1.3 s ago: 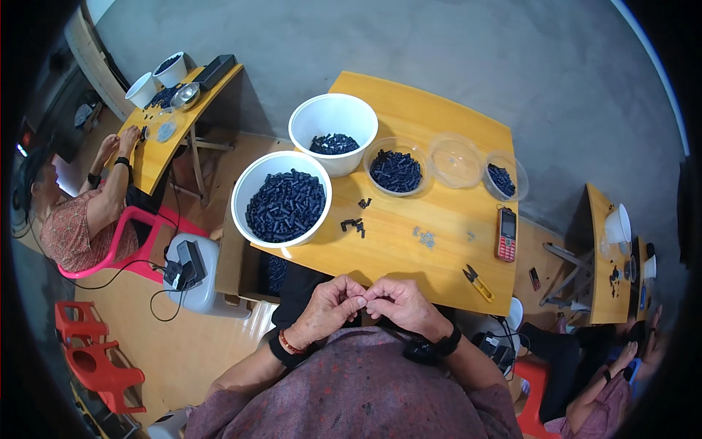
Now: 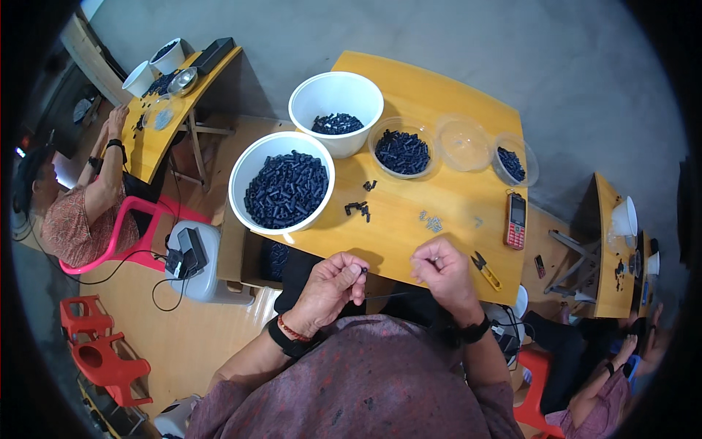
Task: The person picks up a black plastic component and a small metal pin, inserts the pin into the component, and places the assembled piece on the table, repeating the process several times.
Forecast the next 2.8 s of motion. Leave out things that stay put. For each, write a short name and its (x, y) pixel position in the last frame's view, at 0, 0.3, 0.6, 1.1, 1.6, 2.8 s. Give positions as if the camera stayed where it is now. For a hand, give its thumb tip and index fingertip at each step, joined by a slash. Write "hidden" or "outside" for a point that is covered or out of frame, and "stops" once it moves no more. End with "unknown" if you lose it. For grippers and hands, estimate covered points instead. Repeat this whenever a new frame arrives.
right hand: (416, 262)/(417, 260) (384, 272)/(381, 268) (380, 271)/(378, 265) (378, 272)/(377, 270) (381, 272)/(373, 269) (372, 274)/(369, 272)

